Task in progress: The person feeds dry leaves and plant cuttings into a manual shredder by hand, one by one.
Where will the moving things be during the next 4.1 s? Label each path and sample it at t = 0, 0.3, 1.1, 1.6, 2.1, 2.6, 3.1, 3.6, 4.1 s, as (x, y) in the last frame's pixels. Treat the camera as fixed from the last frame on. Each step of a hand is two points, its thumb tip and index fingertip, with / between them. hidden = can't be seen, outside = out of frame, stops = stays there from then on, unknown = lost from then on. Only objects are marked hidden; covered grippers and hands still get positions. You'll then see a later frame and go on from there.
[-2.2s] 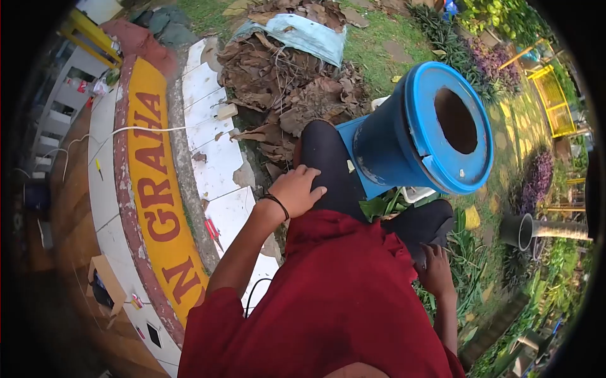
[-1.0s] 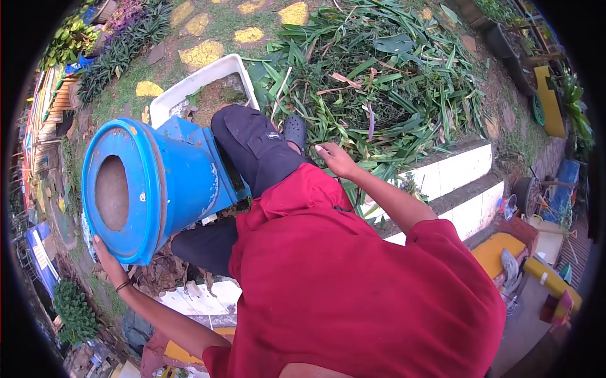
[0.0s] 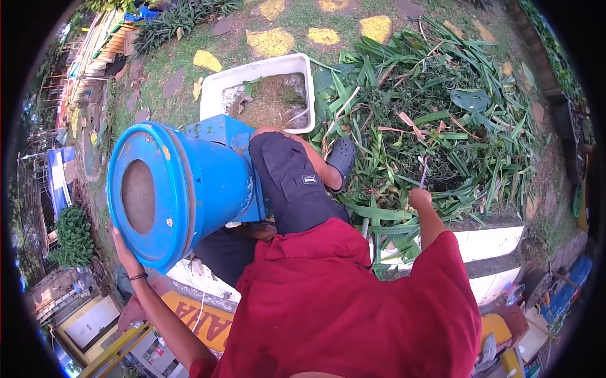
long green plant stem: hidden (427, 171) (466, 210) (391, 181) (396, 174) (325, 146) (325, 140) (357, 168) (303, 138)
large dark green leaf: hidden hidden (460, 269) (402, 248) (411, 342) (410, 243) (386, 266) (398, 249) (383, 294)
left hand: (114, 232)/(116, 222) (111, 232)/(118, 222) (464, 228)/(472, 180) (379, 192)/(381, 186) (364, 188)/(369, 186) (325, 145)/(340, 136) (323, 149)/(340, 128) (350, 193)/(361, 190) (313, 162)/(329, 151)
right hand: (413, 198)/(414, 194) (434, 163)/(436, 166) (563, 154)/(526, 114) (399, 208)/(411, 196) (419, 295)/(414, 306) (433, 188)/(432, 180) (348, 183)/(357, 187) (376, 172)/(389, 173) (337, 223)/(350, 211)

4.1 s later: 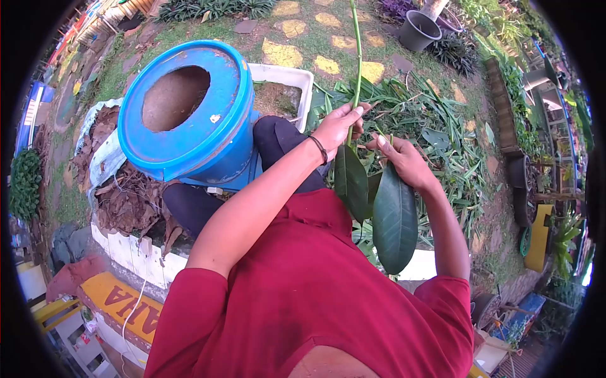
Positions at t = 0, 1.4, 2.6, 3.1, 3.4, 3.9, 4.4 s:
long green plant stem: (357, 94) (382, 165) (360, 14) hidden hidden outside outside
large dark green leaf: (395, 219) (401, 192) (379, 212) hidden hidden hidden hidden
left hand: (361, 109)/(368, 109) (371, 164)/(379, 165) (347, 47)/(365, 43) unknown
right hand: (379, 140)/(376, 148) (428, 142)/(429, 148) (402, 165)/(426, 136) unknown

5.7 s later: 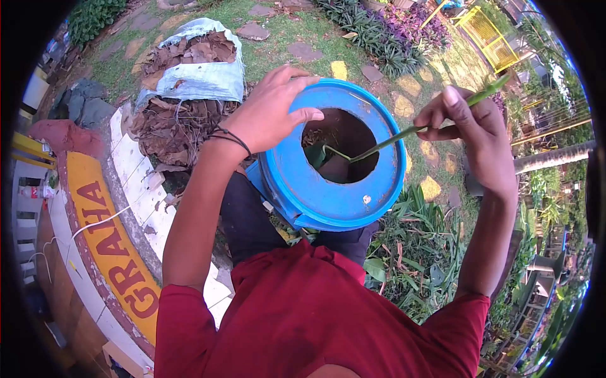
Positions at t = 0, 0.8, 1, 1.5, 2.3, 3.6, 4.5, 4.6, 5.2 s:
long green plant stem: (417, 129) (337, 128) (347, 106) (366, 103) (328, 153) (388, 122) (328, 127) (349, 130) (363, 111)
left hand: (318, 116)/(316, 79) (294, 121)/(302, 114) (294, 118)/(302, 115) (292, 118)/(301, 116) (291, 121)/(301, 121) (289, 120)/(298, 120) (288, 118)/(297, 119) stops
right hand: (448, 88)/(434, 125) (324, 138)/(338, 143) (335, 95)/(347, 111) (358, 80)/(371, 103) (325, 152)/(331, 153) (477, 58)/(460, 106) (301, 127)/(328, 150) (331, 72)/(362, 111) (407, 28)/(411, 80)

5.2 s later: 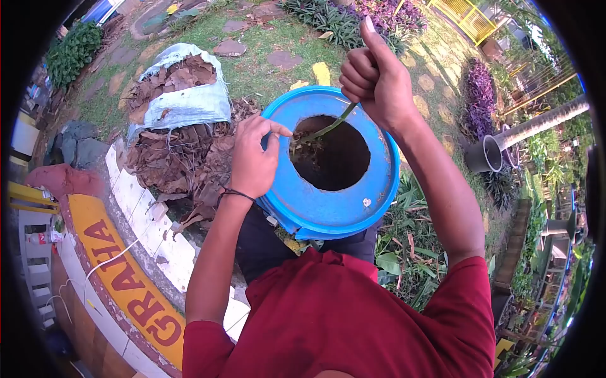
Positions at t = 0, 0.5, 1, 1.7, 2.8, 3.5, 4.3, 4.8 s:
long green plant stem: (341, 118) (356, 123) (407, 129) (479, 257) (407, 299) (366, 265) (338, 242) (340, 237)
left hand: (276, 134)/(282, 135) (275, 133)/(281, 136) (278, 135)/(284, 136) (291, 142)/(293, 140) (377, 291)/(385, 277) (351, 270)/(352, 265) (326, 257)/(324, 253) (328, 258)/(326, 255)
right hand: (370, 22)/(385, 76) (331, 54)/(362, 95) (520, 62)/(502, 116) (519, 264)/(502, 271) (477, 292)/(456, 310) (475, 251)/(436, 246) (349, 244)/(353, 245) (345, 251)/(350, 249)

